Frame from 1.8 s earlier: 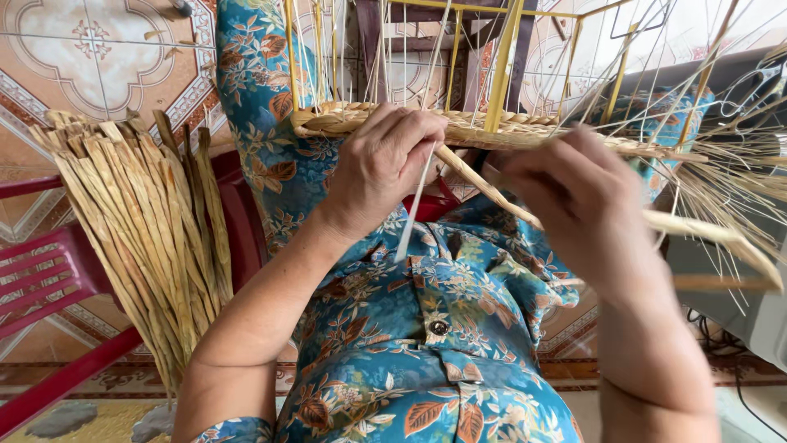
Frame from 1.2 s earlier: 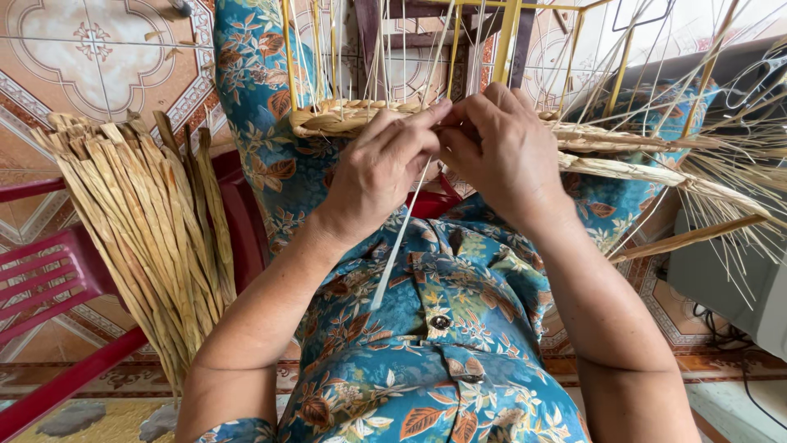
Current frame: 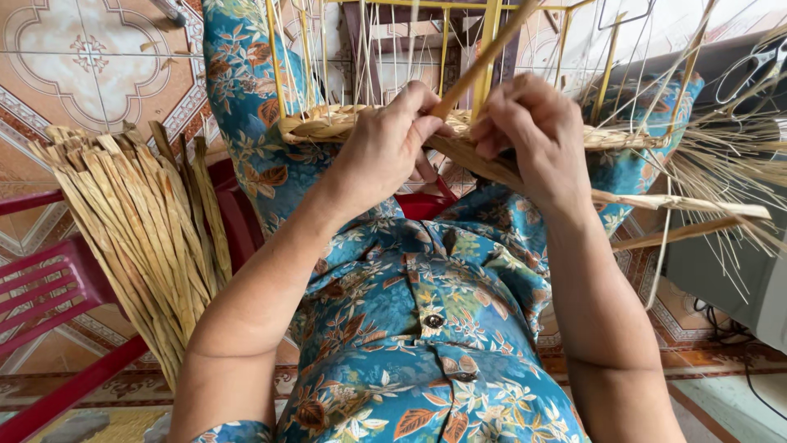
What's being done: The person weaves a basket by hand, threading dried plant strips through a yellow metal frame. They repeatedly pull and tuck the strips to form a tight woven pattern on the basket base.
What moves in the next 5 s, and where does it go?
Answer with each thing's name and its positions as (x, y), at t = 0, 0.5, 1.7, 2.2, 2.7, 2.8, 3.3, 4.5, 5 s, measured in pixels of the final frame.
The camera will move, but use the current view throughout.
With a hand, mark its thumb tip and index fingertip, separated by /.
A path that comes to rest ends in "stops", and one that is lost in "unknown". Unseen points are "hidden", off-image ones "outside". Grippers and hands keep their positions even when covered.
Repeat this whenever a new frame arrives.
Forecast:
yellow metal basket frame with woven base: (477, 86) (482, 86) (482, 75) (481, 74) (475, 57) (478, 57) (476, 56) (473, 63) (479, 53)
long pale dried plant strip: (664, 203) (689, 206) (648, 99) (702, 54) (675, 143) (716, 110) (725, 25) (601, 80) (553, 20)
short tan dried plant strip: (486, 59) (642, 109) (553, 116) (643, 105) (450, 163) (452, 189) (492, 255) (545, 240) (558, 215)
short tan dried plant strip: hidden hidden hidden hidden hidden hidden (467, 264) (510, 231) (503, 186)
left hand: (438, 124)/(437, 122) (454, 135)/(457, 129) (469, 123)/(459, 120) (459, 118)/(452, 117) (455, 114)/(445, 115) (458, 116)/(447, 117) (459, 121)/(450, 119) (467, 111)/(462, 115) (451, 156)/(460, 105)
right hand: (483, 106)/(478, 114) (497, 138)/(509, 122) (490, 152)/(505, 126) (484, 149)/(486, 125) (457, 215)/(469, 182) (468, 254)/(472, 222) (504, 73)/(512, 36) (485, 52)/(475, 55) (577, 64)/(562, 8)

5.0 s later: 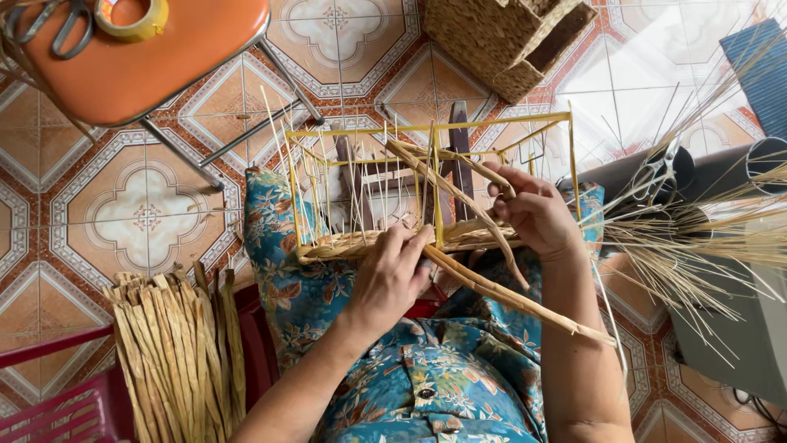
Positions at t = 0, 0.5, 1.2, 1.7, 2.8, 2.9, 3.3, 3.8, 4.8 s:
long pale dried plant strip: (480, 170) (477, 214) (556, 260) (593, 308) (470, 286) (466, 284) (491, 317) (474, 294) (524, 225)
short tan dried plant strip: (523, 304) (520, 318) (516, 313) (506, 314) (502, 191) (508, 188) (477, 182) (557, 255) (513, 255)
short tan dried plant strip: (473, 285) (483, 297) (488, 316) (486, 333) (490, 226) (511, 212) (466, 203) (533, 260) (507, 276)
left hand: (429, 267)/(427, 229) (427, 248)/(425, 234) (417, 265)/(424, 235) (411, 271)/(434, 248) (449, 245)/(444, 232) (450, 245)/(443, 234) (441, 236)/(437, 233) (457, 247)/(458, 241) (467, 241)/(462, 240)
right hand: (503, 194)/(484, 162) (511, 240)/(500, 242) (596, 299)/(581, 283) (690, 338)/(703, 341) (482, 259)/(474, 245) (474, 257)/(467, 243) (463, 251)/(460, 242) (469, 243)/(485, 238) (535, 254)/(531, 247)

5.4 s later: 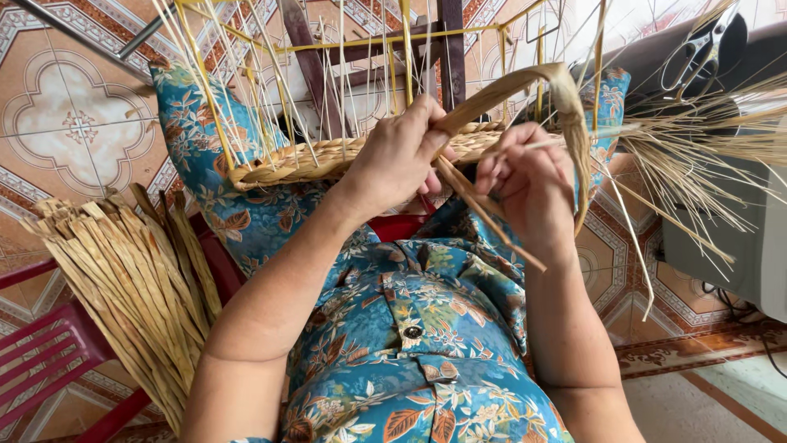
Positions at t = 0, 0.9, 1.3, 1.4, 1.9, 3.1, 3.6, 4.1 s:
yellow metal basket frame with woven base: (408, 98) (408, 101) (409, 98) (408, 101) (410, 97) (387, 106) (384, 96) (381, 96)
long pale dried plant strip: (559, 80) (666, 200) (693, 208) (694, 206) (715, 185) (501, 253) (497, 244) (495, 246)
short tan dried plant strip: (492, 224) (503, 216) (510, 220) (503, 214) hidden (510, 103) (491, 61) (483, 63)
short tan dried plant strip: (470, 191) (494, 221) (498, 227) (500, 225) hidden (486, 155) (472, 114) hidden
left hand: (446, 132)/(443, 130) (443, 158)/(436, 122) (463, 147)/(464, 141) (463, 151)/(465, 144) (486, 163)/(488, 151) (443, 163)/(437, 155) (441, 144)/(433, 139) (437, 145)/(435, 141)
right hand: (507, 152)/(494, 148) (499, 158)/(529, 165) (540, 182)/(550, 171) (510, 196)/(519, 177) (522, 163)/(517, 147) (552, 178)/(551, 172) (694, 227)/(697, 211) (475, 158)/(466, 141)

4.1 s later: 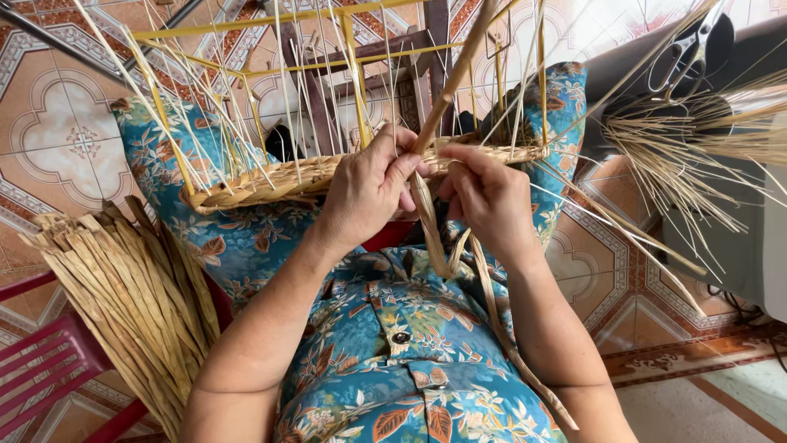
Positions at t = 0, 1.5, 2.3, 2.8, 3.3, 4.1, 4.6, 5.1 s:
long pale dried plant strip: (477, 252) (496, 277) (483, 289) (659, 210) (691, 133) (659, 131) (657, 184) (679, 129)
short tan dried plant strip: (457, 74) (513, 166) (496, 171) (485, 174) (502, 168) (422, 237) (476, 224) (500, 212)
short tan dried plant strip: hidden (486, 182) (482, 186) (479, 188) (477, 187) (460, 205) (448, 216) (470, 205)
left hand: (416, 154)/(416, 150) (438, 155)/(435, 149) (441, 162)/(450, 159) (442, 153)/(442, 147) (439, 148)/(438, 145) (443, 152)/(439, 146) (441, 161)/(444, 152) (453, 148)/(449, 149)
right hand: (456, 166)/(447, 150) (481, 237)/(468, 221) (476, 162)/(482, 167) (548, 188)/(522, 203) outside (446, 227)/(447, 217) (499, 146)/(496, 139) (485, 151)/(490, 127)

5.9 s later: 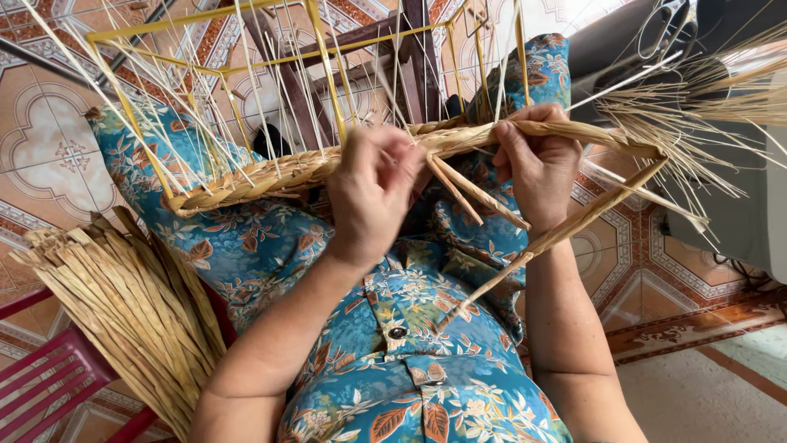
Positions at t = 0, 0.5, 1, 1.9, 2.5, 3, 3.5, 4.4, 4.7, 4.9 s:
long pale dried plant strip: (652, 155) (661, 166) (633, 182) (658, 140) (498, 231) (483, 213) (498, 204) (482, 194) stops
short tan dried plant strip: (482, 197) (503, 201) (490, 191) (495, 114) (484, 97) (473, 74) (509, 104) hidden hidden hidden
short tan dried plant strip: (455, 193) (478, 200) (463, 188) (483, 141) (472, 130) (469, 108) (499, 124) hidden hidden hidden
left hand: (438, 148)/(422, 130) (476, 151)/(466, 137) (439, 138)/(436, 136) (463, 145)/(456, 139) (459, 137)/(449, 135) (455, 126)/(448, 129) (472, 130)/(468, 129) (482, 114)/(479, 98) (200, 200)/(196, 196) (114, 262)/(101, 269)
right hand: (501, 124)/(512, 127) (522, 137)/(535, 129) (545, 160)/(545, 153) (507, 152)/(512, 132) (531, 196)/(534, 177) (498, 162)/(500, 143) (483, 134)/(491, 103) (510, 122)/(523, 126) (672, 144)/(651, 133) (740, 180)/(680, 159)

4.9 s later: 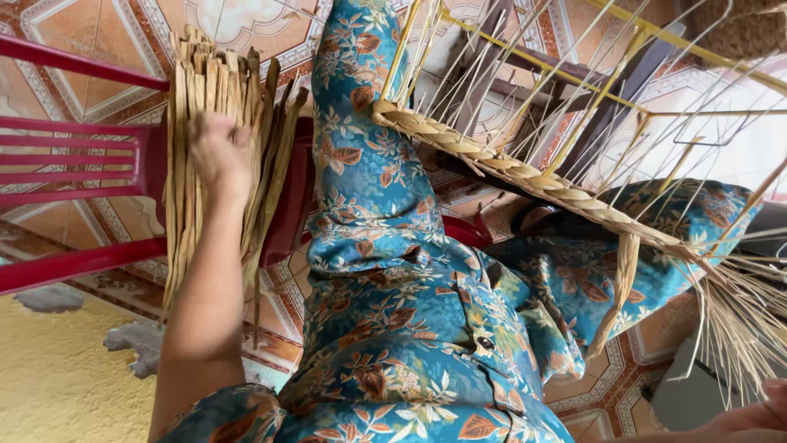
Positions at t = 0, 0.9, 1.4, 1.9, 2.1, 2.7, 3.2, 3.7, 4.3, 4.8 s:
yellow metal basket frame with woven base: (578, 123) (578, 123) (578, 123) (554, 134) (551, 131) (555, 133) (558, 133) (554, 132) (553, 129) (546, 128)
long pale dried plant strip: (622, 285) (622, 285) (622, 285) (605, 310) (603, 306) (607, 312) (607, 319) (653, 323) (629, 317) (619, 316)
long golden dried plant strip: hidden (122, 62) (581, 324) outside outside (643, 368) (617, 375) (652, 277) (782, 261) (734, 292)
left hand: (244, 108)/(233, 107) (140, 55)/(152, 44) (546, 317)/(562, 293) (615, 243)/(631, 229) (623, 233)/(626, 225) (588, 247)/(599, 244) (615, 234)/(616, 227) (624, 230)/(630, 219) (619, 238)/(626, 233) (626, 228)/(625, 222)
right hand: outside/(771, 369) (627, 319)/(625, 309) (683, 395)/(669, 362) outside/(756, 436) (721, 414)/(727, 405) (621, 250)/(633, 233) (635, 241)/(649, 239) (660, 302)/(666, 290) (656, 246)/(654, 243) (721, 299)/(694, 279)

